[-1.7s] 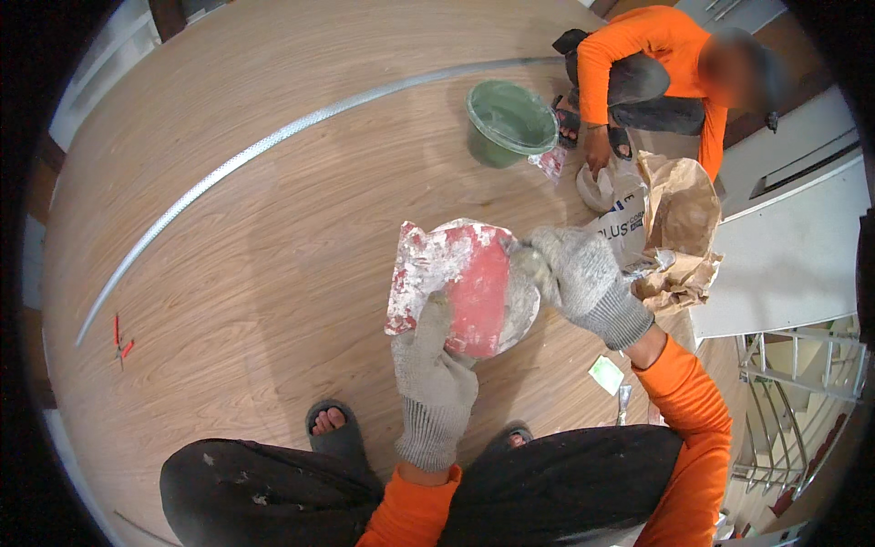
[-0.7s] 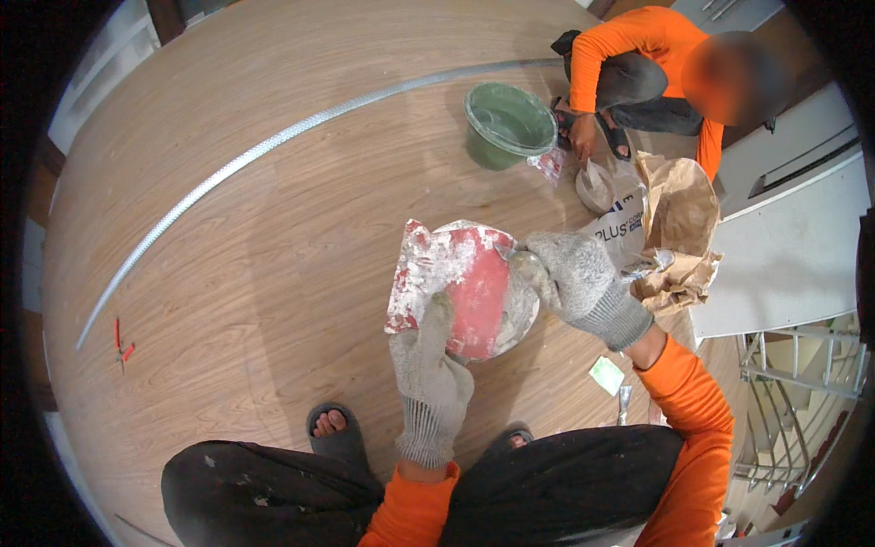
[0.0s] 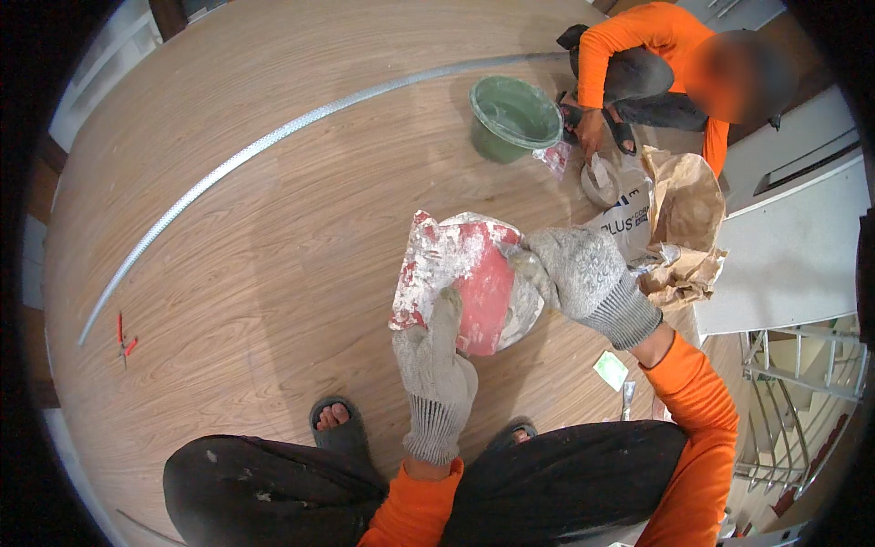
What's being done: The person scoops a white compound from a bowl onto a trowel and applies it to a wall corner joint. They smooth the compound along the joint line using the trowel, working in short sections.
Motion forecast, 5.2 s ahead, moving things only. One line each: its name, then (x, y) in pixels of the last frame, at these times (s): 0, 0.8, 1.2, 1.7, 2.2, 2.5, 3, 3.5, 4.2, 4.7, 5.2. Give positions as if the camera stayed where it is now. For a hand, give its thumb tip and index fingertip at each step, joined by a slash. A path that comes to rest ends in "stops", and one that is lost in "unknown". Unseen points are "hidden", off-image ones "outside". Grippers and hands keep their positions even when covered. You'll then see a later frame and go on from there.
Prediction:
red plastic scraper with plaster stains: (455, 278) (462, 259) (436, 272) (391, 271) (394, 274) (393, 273) (389, 282) (388, 286) (389, 286) (387, 294) (398, 298)
red utility knife: (517, 248) (551, 267) (467, 340) (469, 346) (471, 352) (464, 361) (457, 355) (454, 355) (451, 351) (453, 351) (462, 325)
left hand: (444, 345)/(447, 288) (442, 281)/(452, 262) (443, 304)/(438, 268) (384, 318)/(385, 276) (398, 343)/(376, 296) (369, 351)/(366, 294) (401, 358)/(362, 315) (397, 347)/(378, 306) (430, 348)/(381, 308) (394, 347)/(397, 300) (402, 333)/(405, 299)
right hand: (527, 271)/(529, 245) (514, 273)/(526, 261) (488, 360)/(466, 319) (493, 334)/(482, 313) (497, 372)/(472, 329) (472, 384)/(471, 345) (464, 380)/(476, 346) (469, 377)/(471, 342) (465, 367)/(474, 346) (460, 371)/(464, 339) (467, 343)/(479, 317)

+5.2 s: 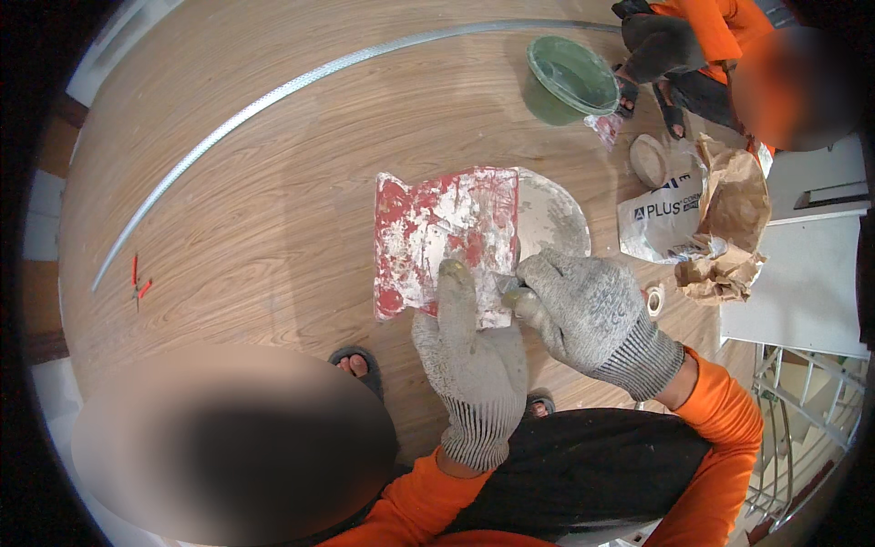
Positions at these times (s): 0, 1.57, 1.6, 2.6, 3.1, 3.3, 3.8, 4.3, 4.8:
red plastic scraper with plaster stains: (447, 245) (484, 247) (482, 247) (473, 242) (481, 240) (425, 219) (565, 244) (711, 301) (695, 343)
red utility knife: (510, 284) (544, 257) (541, 259) hidden hidden hidden (554, 345) (576, 326) (576, 326)
left hand: (449, 285)/(454, 248) (482, 264)/(492, 250) (482, 265)/(493, 250) (477, 256)/(479, 233) (476, 258)/(480, 233) (439, 244)/(437, 217) (556, 253)/(555, 258) (710, 303)/(700, 287) (690, 340)/(698, 320)
right hand: (514, 304)/(528, 278) (552, 283)/(543, 255) (549, 287)/(538, 260) (576, 251)/(573, 224) (570, 224)/(567, 198) (597, 223)/(585, 221) (554, 296)/(542, 299) (552, 268)/(553, 262) (610, 387)/(597, 373)

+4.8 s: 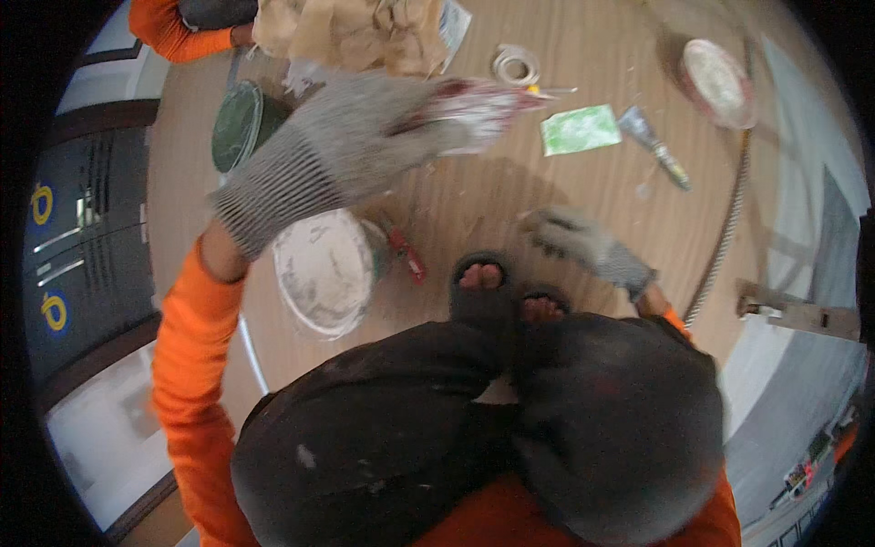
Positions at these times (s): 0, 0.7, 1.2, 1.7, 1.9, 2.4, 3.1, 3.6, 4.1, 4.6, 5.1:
red plastic scraper with plaster stains: (472, 114) (541, 164) (516, 156) (548, 134) (549, 109) (660, 58) (780, 73) (766, 52) (662, 6) (665, 34) (668, 40)
metal putty knife: (654, 146) (654, 146) (652, 137) (619, 105) (567, 109) (676, 61) (817, 97) (801, 89) (760, 81) (741, 72) (734, 68)
left hand: (438, 142)/(419, 103) (488, 164)/(515, 150) (497, 164)/(510, 151) (530, 126)/(547, 124) (515, 99)/(534, 100) (633, 51)/(655, 44) (756, 54)/(749, 57) (745, 36)/(751, 44) outside/(656, 2) (650, 23)/(661, 35) (651, 28)/(662, 39)
right hand: (541, 229)/(526, 221) (625, 220)/(610, 216) (657, 170)/(671, 151) (625, 127)/(633, 121) (575, 130)/(584, 126) (678, 71)/(666, 80) (804, 99)/(798, 112) (782, 86)/(776, 98) (773, 102)/(773, 108) (756, 85)/(758, 99) (748, 81)/(748, 88)

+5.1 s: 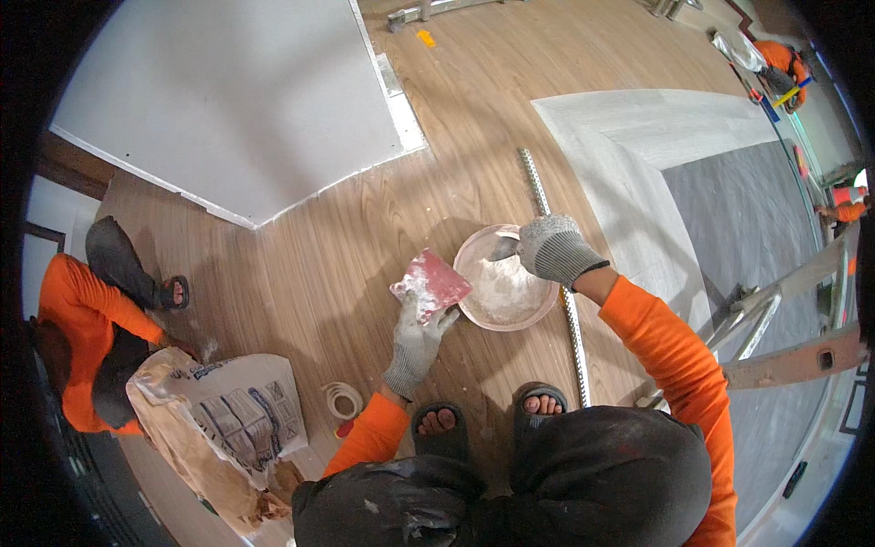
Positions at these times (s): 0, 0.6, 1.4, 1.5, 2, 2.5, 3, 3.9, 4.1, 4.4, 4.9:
metal putty knife: (509, 248) (509, 252) (502, 259) (501, 259) (509, 265) (487, 257) (523, 298) (514, 288) (511, 286) (508, 283) (495, 273)
right hand: (529, 249)/(534, 249) (525, 253)/(538, 255) (523, 260)/(530, 257) (521, 261)/(530, 260) (534, 268)/(541, 268) (506, 263)/(507, 262) (549, 304)/(552, 301) (501, 285)/(499, 268) (487, 275)/(484, 261) (520, 279)/(531, 275) (507, 273)/(519, 271)

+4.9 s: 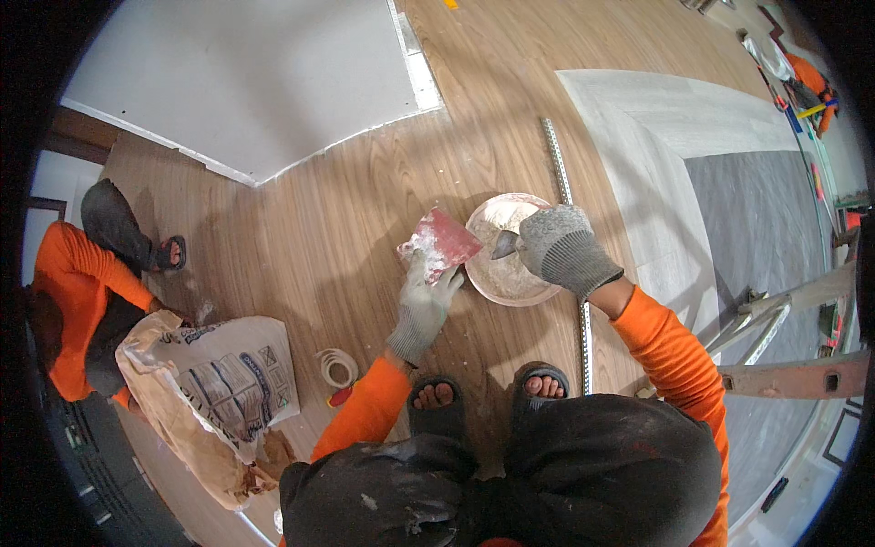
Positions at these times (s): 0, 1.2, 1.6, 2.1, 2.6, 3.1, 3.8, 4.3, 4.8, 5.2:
red plastic scraper with plaster stains: (439, 243) (435, 225) (434, 228) (436, 227) (437, 229) (436, 227) (438, 228) (434, 221) (429, 223) (470, 237)
metal putty knife: (509, 243) (498, 231) (515, 235) (509, 229) (503, 231) (522, 238) (498, 230) (511, 237) (545, 226) (527, 232)
left hand: (416, 257)/(435, 239) (411, 230)/(435, 218) (411, 233)/(435, 220) (411, 235)/(434, 222) (410, 234)/(433, 222) (412, 234)/(435, 220) (414, 233)/(438, 219) (410, 226)/(433, 215) (404, 231)/(423, 214) (433, 243)/(461, 229)
right hand: (522, 244)/(534, 243) (519, 236)/(526, 234) (536, 236)/(545, 233) (525, 235)/(537, 234) (516, 234)/(530, 236) (541, 243)/(544, 234) (510, 233)/(522, 229) (526, 248)/(528, 233) (561, 253)/(560, 228) (551, 252)/(540, 223)

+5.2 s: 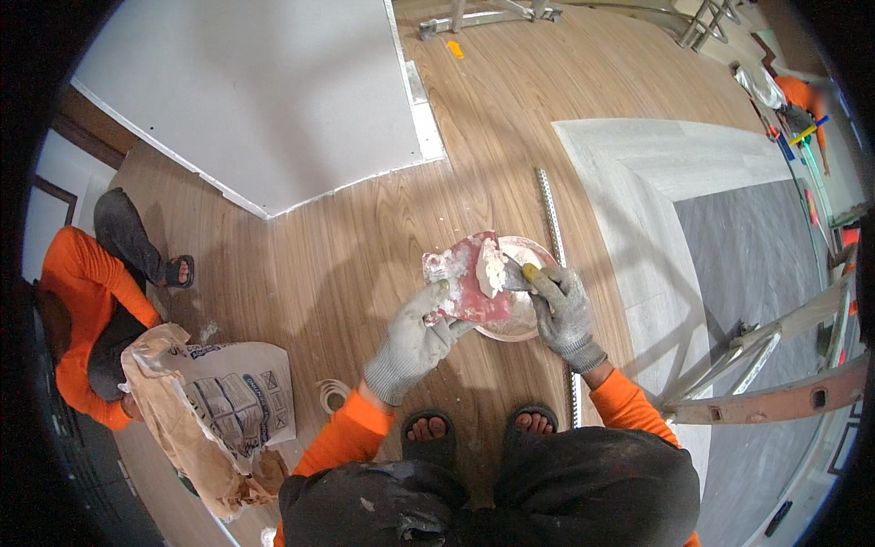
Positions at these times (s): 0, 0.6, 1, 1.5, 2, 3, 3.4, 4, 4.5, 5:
red plastic scraper with plaster stains: (465, 280) (454, 283) (466, 292) (426, 279) (430, 273) (427, 276) (432, 276) (413, 268) (463, 278) (454, 282)
metal putty knife: (517, 276) (539, 283) (518, 304) (516, 292) (511, 276) (510, 287) (496, 290) (517, 274) (514, 274) (540, 281)
left hand: (431, 285)/(457, 272) (417, 291)/(438, 278) (426, 297)/(445, 287) (388, 291)/(403, 280) (414, 285)/(427, 266) (407, 281)/(426, 263) (414, 279)/(433, 260) (390, 275)/(408, 256) (432, 287)/(454, 266) (421, 288)/(446, 267)
right hand: (539, 295)/(528, 268) (555, 300)/(550, 275) (537, 302)/(538, 330) (537, 297)/(543, 312) (527, 274)/(543, 278) (526, 287)/(532, 290) (509, 286)/(520, 286) (537, 285)/(537, 286) (528, 289)/(534, 264) (560, 302)/(556, 296)

